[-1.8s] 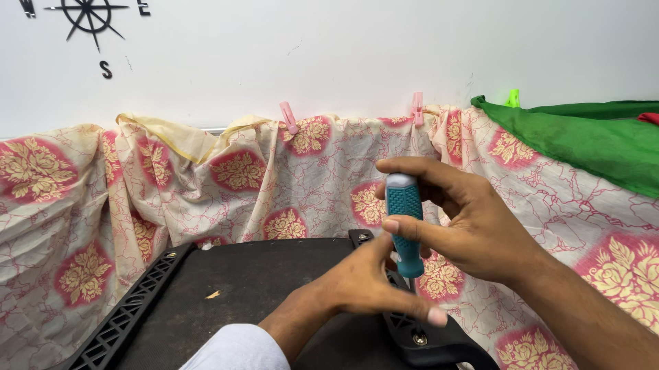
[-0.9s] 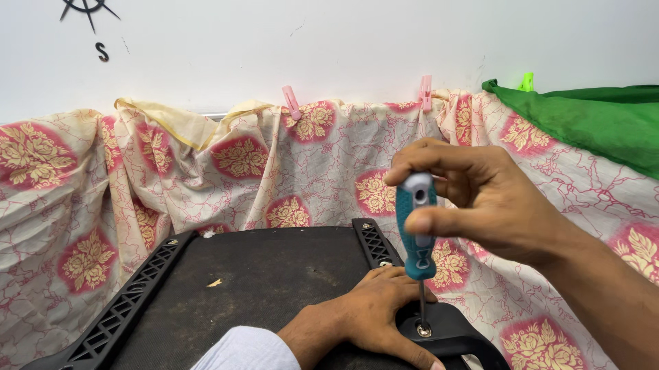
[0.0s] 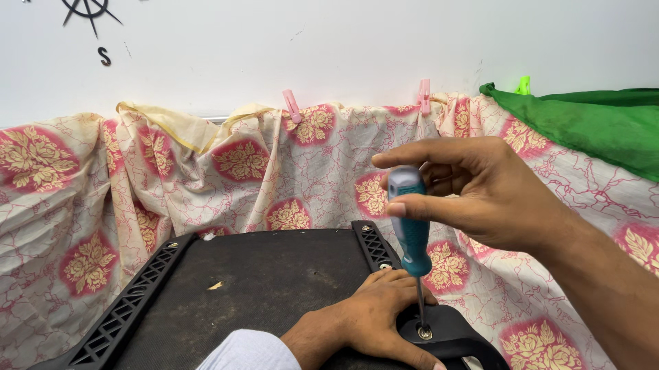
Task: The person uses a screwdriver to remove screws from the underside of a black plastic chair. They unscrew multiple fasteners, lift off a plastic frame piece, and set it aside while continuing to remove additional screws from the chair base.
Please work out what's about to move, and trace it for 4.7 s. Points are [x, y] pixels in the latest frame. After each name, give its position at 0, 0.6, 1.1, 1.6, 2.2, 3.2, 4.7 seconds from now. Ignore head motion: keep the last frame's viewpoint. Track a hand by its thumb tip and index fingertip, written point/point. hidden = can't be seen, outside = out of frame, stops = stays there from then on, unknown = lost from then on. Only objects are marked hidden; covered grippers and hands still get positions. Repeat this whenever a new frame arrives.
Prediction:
teal-handled screwdriver: [414, 246] [434, 241] [447, 241] [429, 246] [428, 265] [425, 241] [421, 246]
left hand: outside/[431, 304] outside/[430, 303] [426, 369]/[426, 303] outside/[431, 305] outside/[430, 310] outside/[418, 309] [422, 369]/[433, 301]
right hand: [400, 209]/[380, 168] [432, 140]/[420, 165] [478, 119]/[482, 177] [410, 160]/[384, 162] [420, 167]/[421, 229] [419, 143]/[403, 168] [401, 198]/[402, 170]

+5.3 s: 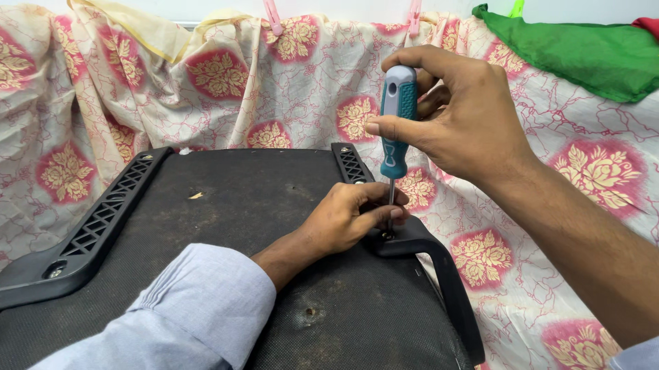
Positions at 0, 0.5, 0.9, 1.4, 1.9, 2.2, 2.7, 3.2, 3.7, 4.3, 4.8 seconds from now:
teal-handled screwdriver: [395, 149] [398, 148] [386, 150] [391, 148] [392, 145] [394, 151] [388, 154] [386, 155] [391, 146] [392, 149] [392, 121]
left hand: [395, 212]/[405, 203] [401, 211]/[399, 203] [387, 162]/[404, 120] [406, 161]/[380, 105] [414, 156]/[393, 133] [400, 166]/[416, 139] [413, 176]/[398, 149] [387, 174]/[400, 154] [399, 166]/[401, 137] [398, 171]/[403, 110] [400, 137]/[366, 13]
right hand: [376, 125]/[387, 66] [389, 122]/[377, 77] [373, 119]/[370, 68] [389, 110]/[374, 66] [377, 116]/[377, 66] [379, 117]/[375, 70] [366, 127]/[361, 88] [373, 120]/[378, 72] [421, 109]/[402, 86] [381, 196]/[385, 232] [379, 192]/[371, 199]

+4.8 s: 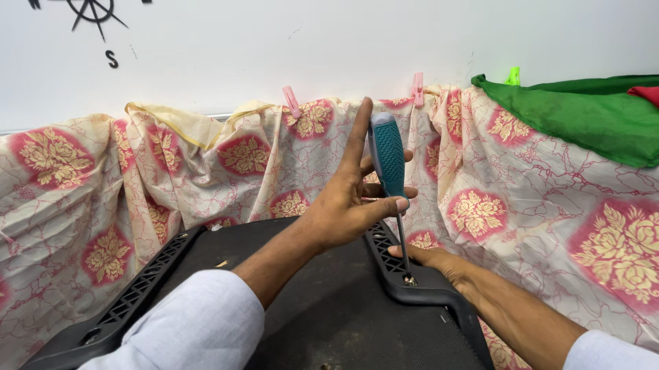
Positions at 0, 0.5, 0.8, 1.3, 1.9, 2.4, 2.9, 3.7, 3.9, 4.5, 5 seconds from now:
teal-handled screwdriver: [394, 190] [412, 191] [400, 197] [399, 195] [403, 197] [407, 197] [408, 201] [417, 207] [424, 207] [413, 208] [402, 207]
left hand: [403, 204]/[365, 106] [408, 153]/[410, 101] [419, 168]/[401, 120] [405, 133]/[402, 99] [389, 127]/[411, 113] [396, 129]/[414, 106] [424, 144]/[411, 123] [423, 137]/[419, 113] [437, 146]/[432, 115] [430, 124]/[422, 112] [432, 141]/[390, 139]
right hand: [396, 249]/[388, 256] [396, 250]/[390, 264] [394, 252]/[393, 269] [396, 251]/[391, 268] [394, 252]/[391, 270] [395, 252]/[390, 269] [395, 254]/[388, 271] stops

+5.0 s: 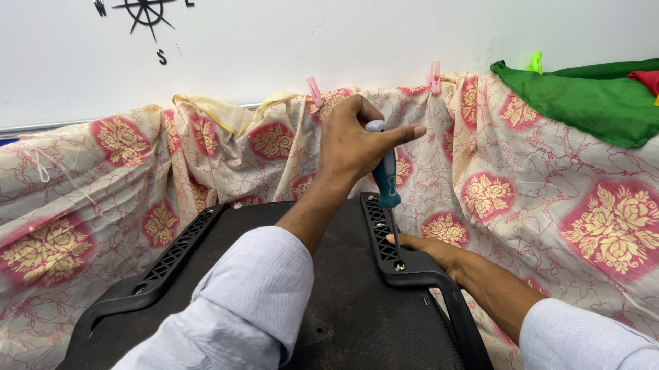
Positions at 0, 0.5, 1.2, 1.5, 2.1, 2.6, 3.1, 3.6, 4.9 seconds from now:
teal-handled screwdriver: [387, 191] [405, 187] [394, 188] [398, 191] [394, 190] [389, 190] [391, 191] stops
left hand: [411, 133]/[377, 132] [425, 114]/[441, 106] [391, 99]/[406, 92] [407, 132]/[406, 121] [396, 118]/[412, 109] [402, 106]/[396, 107] [403, 138]/[386, 131] [397, 107]/[396, 119] [409, 135]/[387, 134]

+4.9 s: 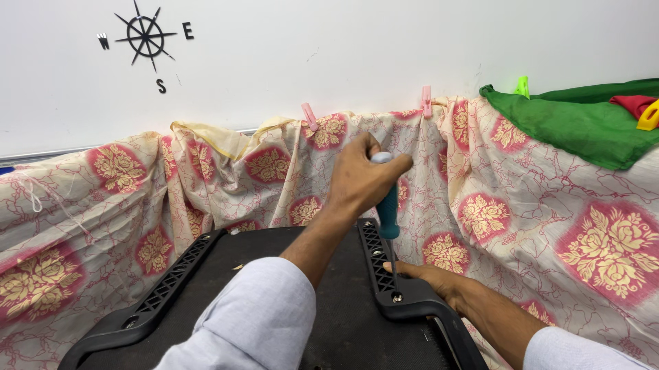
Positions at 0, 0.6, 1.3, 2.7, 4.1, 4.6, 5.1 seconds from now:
teal-handled screwdriver: [388, 221] [397, 222] [330, 217] [413, 262] [328, 242] hidden hidden
long metal screw: [396, 298] [396, 298] [396, 298] hidden hidden hidden [357, 256]
left hand: [402, 163]/[381, 162] [408, 166]/[403, 155] [374, 210]/[376, 209] [407, 292]/[402, 280] [417, 285]/[400, 275] [402, 253]/[388, 252] [352, 249]/[350, 244]
right hand: [386, 264]/[389, 291] [388, 264]/[387, 288] [391, 271]/[390, 291] [401, 256]/[396, 268] stops

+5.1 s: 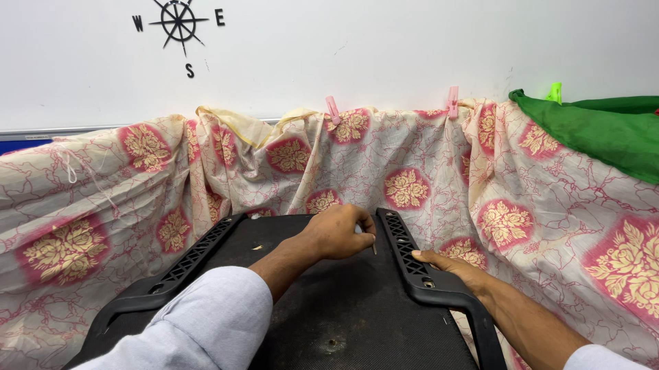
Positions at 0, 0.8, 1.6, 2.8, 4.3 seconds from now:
teal-handled screwdriver: hidden hidden [367, 184] [358, 187] [367, 164]
long metal screw: [374, 248] [343, 267] [348, 257] stops
left hand: [370, 240]/[367, 235] [350, 260]/[333, 252] [377, 157]/[363, 140] [361, 157]/[352, 156] [371, 137]/[359, 128]
right hand: [420, 254]/[411, 265] [419, 256]/[413, 269] [415, 260]/[407, 276] [403, 247]/[393, 261] [391, 231]/[389, 252]

